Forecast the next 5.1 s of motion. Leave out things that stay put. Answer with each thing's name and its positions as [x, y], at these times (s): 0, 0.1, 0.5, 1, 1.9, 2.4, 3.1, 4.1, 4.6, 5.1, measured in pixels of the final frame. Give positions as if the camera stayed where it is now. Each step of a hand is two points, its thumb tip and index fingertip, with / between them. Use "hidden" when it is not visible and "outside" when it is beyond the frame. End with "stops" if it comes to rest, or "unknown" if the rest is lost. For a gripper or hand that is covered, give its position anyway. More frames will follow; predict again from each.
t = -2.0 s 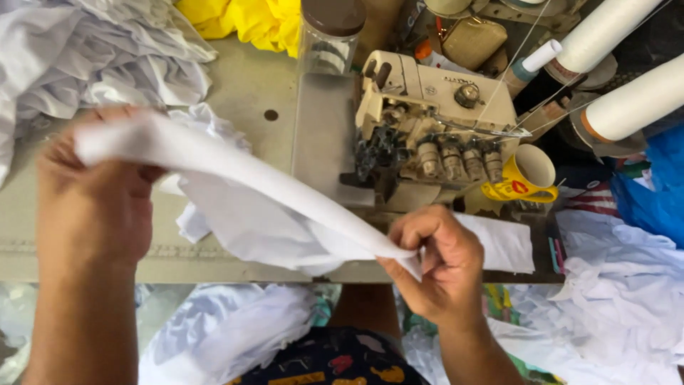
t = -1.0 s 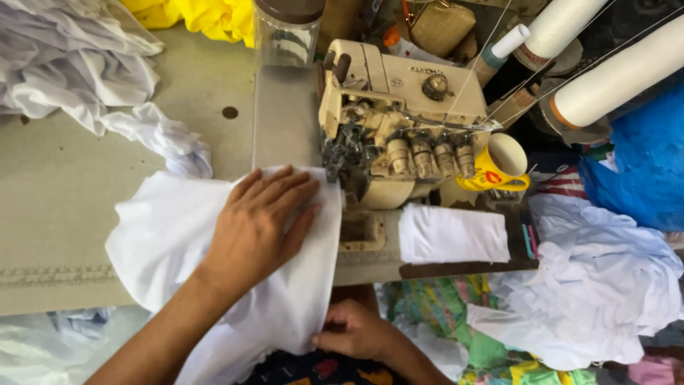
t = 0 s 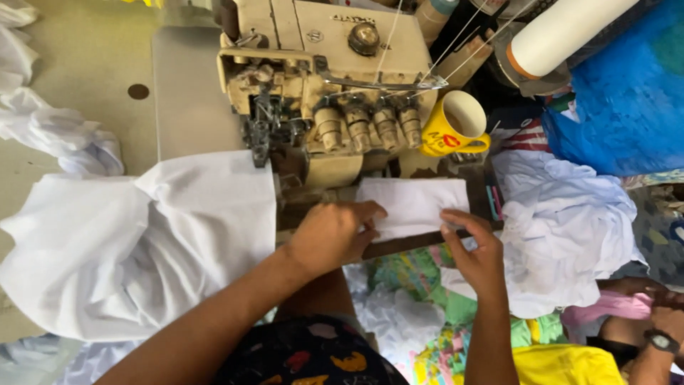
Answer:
white fabric garment piece: [150, 246] [150, 246] [150, 246] [150, 246] [150, 246] [150, 246] [105, 237] [144, 242] [141, 245] [146, 241]
small white fabric strip: [413, 207] [416, 207] [419, 202] [449, 202] [426, 214] [390, 228] [248, 260] [233, 244] [207, 269] [159, 344]
left hand: [373, 234]/[379, 218] [373, 228]/[379, 223] [378, 210]/[406, 177] [402, 221]/[407, 219] [361, 235]/[381, 219] [366, 225]/[379, 211] [253, 193]/[261, 178] [236, 328]/[259, 288] [257, 341]/[268, 322] [245, 352]/[255, 341]
right hand: [442, 229]/[444, 216] [441, 230]/[443, 216] [444, 216]/[454, 205] [496, 195]/[492, 183] [461, 216]/[458, 209] [412, 242]/[415, 235] [260, 309]/[262, 304] [277, 304]/[277, 287] [284, 319]/[306, 307] [279, 330]/[267, 331]

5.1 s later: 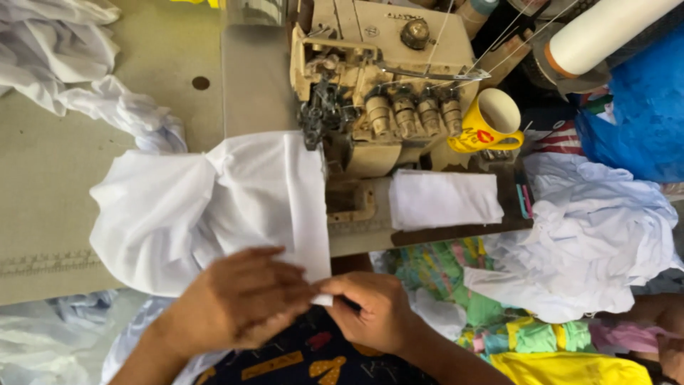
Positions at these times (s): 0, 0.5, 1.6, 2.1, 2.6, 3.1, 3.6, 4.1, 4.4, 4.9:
white fabric garment piece: [208, 209] [196, 216] [209, 165] [209, 125] [221, 222] [250, 228] [212, 228] [233, 175] [226, 187] [179, 215]
small white fabric strip: [308, 214] [312, 227] [304, 142] [255, 57] hidden hidden hidden hidden hidden hidden
left hand: [298, 303]/[306, 296] [299, 203]/[316, 187] [289, 207]/[302, 199] [268, 135]/[280, 120] [324, 216]/[341, 170] [147, 238]/[127, 233] [236, 295]/[222, 282] [46, 164]/[26, 141] [181, 47]/[170, 29] [276, 179]/[282, 158]
right hand: [323, 292]/[314, 292] [314, 327]/[301, 317] [322, 208]/[311, 207] [341, 207]/[338, 200] [380, 224]/[376, 224] [353, 231]/[348, 231] [225, 300]/[195, 249] [327, 130]/[357, 135] [312, 247]/[319, 230] [281, 314]/[276, 306]

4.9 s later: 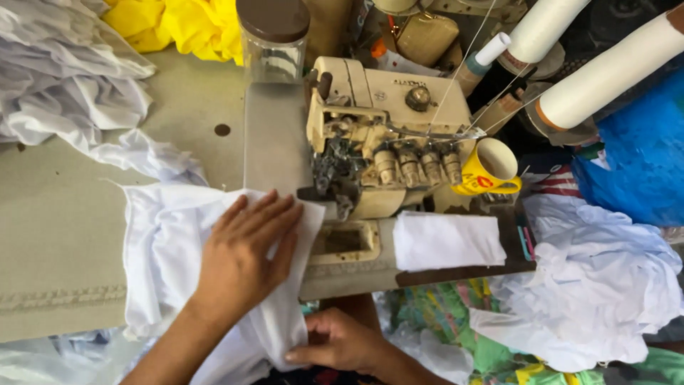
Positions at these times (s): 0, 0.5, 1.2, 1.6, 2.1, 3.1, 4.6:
white fabric garment piece: [192, 251] [213, 246] [206, 252] [206, 252] [206, 252] [206, 252] [214, 246]
small white fabric strip: [449, 241] [449, 241] [458, 237] [471, 229] [462, 249] [374, 250] [316, 259]
left hand: [292, 225]/[299, 206] [341, 241]/[348, 224] [415, 260]/[420, 256] [428, 239]/[437, 233] [421, 249]/[422, 240] [352, 214]/[351, 199] [306, 311]/[330, 287]
right hand: [288, 356]/[284, 348] [340, 328]/[336, 324] [450, 270]/[463, 251] [492, 245]/[491, 233] [495, 248]/[491, 245] [391, 304]/[396, 283] [333, 328]/[336, 296]

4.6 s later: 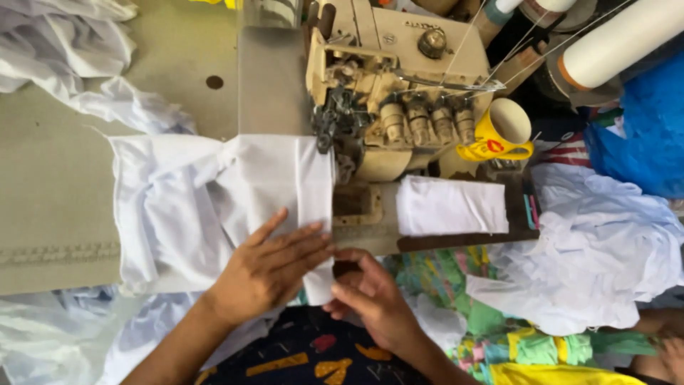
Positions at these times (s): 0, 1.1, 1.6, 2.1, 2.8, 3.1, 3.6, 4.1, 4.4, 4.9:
white fabric garment piece: [208, 203] [218, 210] [205, 204] [202, 190] [226, 165] [221, 130] [194, 152] [210, 203] [314, 237] [149, 367]
white fabric garment piece: [139, 108] [139, 108] [139, 108] [139, 108] [139, 108] [139, 108] [139, 108] [139, 108] [176, 143] [135, 157]
small white fabric strip: [315, 214] [320, 218] [322, 237] [325, 216] [323, 150] [299, 87] hidden hidden hidden hidden
left hand: [304, 268]/[330, 246] [312, 315]/[334, 306] [317, 211]/[335, 194] [318, 201]/[337, 187] [328, 258]/[340, 207] [301, 165]/[306, 165] [279, 172]/[280, 175] [327, 248]/[351, 236] [141, 151]/[123, 113] [112, 132]/[115, 115]
right hand: [332, 286]/[335, 256] [333, 308]/[330, 286] [327, 324]/[314, 319] [330, 288]/[320, 287] [328, 227]/[327, 222] [330, 174]/[326, 166] [403, 234]/[395, 231] [336, 239]/[343, 217] [410, 248]/[400, 236] [195, 368]/[209, 279]

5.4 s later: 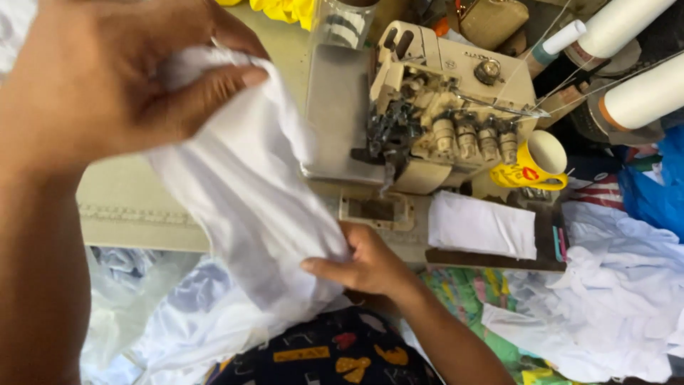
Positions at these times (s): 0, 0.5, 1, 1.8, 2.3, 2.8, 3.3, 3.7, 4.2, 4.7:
white fabric garment piece: [251, 187] [271, 169] [270, 180] [291, 238] [280, 185] [293, 212] [279, 207] [293, 199] stops
left hand: [257, 76]/[256, 60] [353, 275]/[327, 249] [334, 268]/[325, 267] [329, 278]/[331, 248] [175, 70]/[167, 57] [346, 139]/[336, 115] [364, 166]/[368, 150] [443, 236]/[451, 236] [450, 236]/[458, 228] [458, 222]/[496, 196]
right hand: [307, 267]/[308, 246] [337, 253]/[345, 226] [333, 284]/[354, 229] [354, 263]/[358, 246] [417, 250]/[448, 255] [336, 284]/[331, 275] [341, 301]/[337, 297] [452, 270]/[450, 260] [505, 254]/[512, 241] [507, 242]/[521, 233]

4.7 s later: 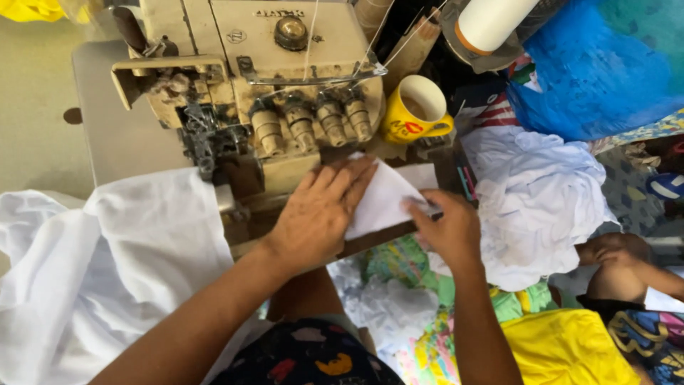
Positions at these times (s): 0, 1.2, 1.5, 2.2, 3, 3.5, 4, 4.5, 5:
white fabric garment piece: [112, 267] [112, 267] [112, 267] [112, 267] [80, 285] [108, 277] [114, 270] [99, 289] [82, 286]
small white fabric strip: [383, 199] [388, 210] [387, 208] [210, 257] [214, 261] [197, 258] [203, 258] [185, 282] [190, 305]
left hand: [344, 215]/[372, 174] [345, 239]/[360, 223] [335, 223]/[360, 208] [194, 200]/[191, 165] [233, 245]/[223, 182] [204, 355]/[220, 322] [209, 371]/[220, 351] outside/[227, 373] [191, 253]/[208, 232]
right hand: [409, 208]/[420, 194] [436, 206]/[429, 198] [418, 222]/[422, 200] [232, 313]/[241, 251] [237, 318]/[238, 285] [262, 325]/[268, 315] [254, 340]/[271, 318] [236, 365]/[223, 348] outside

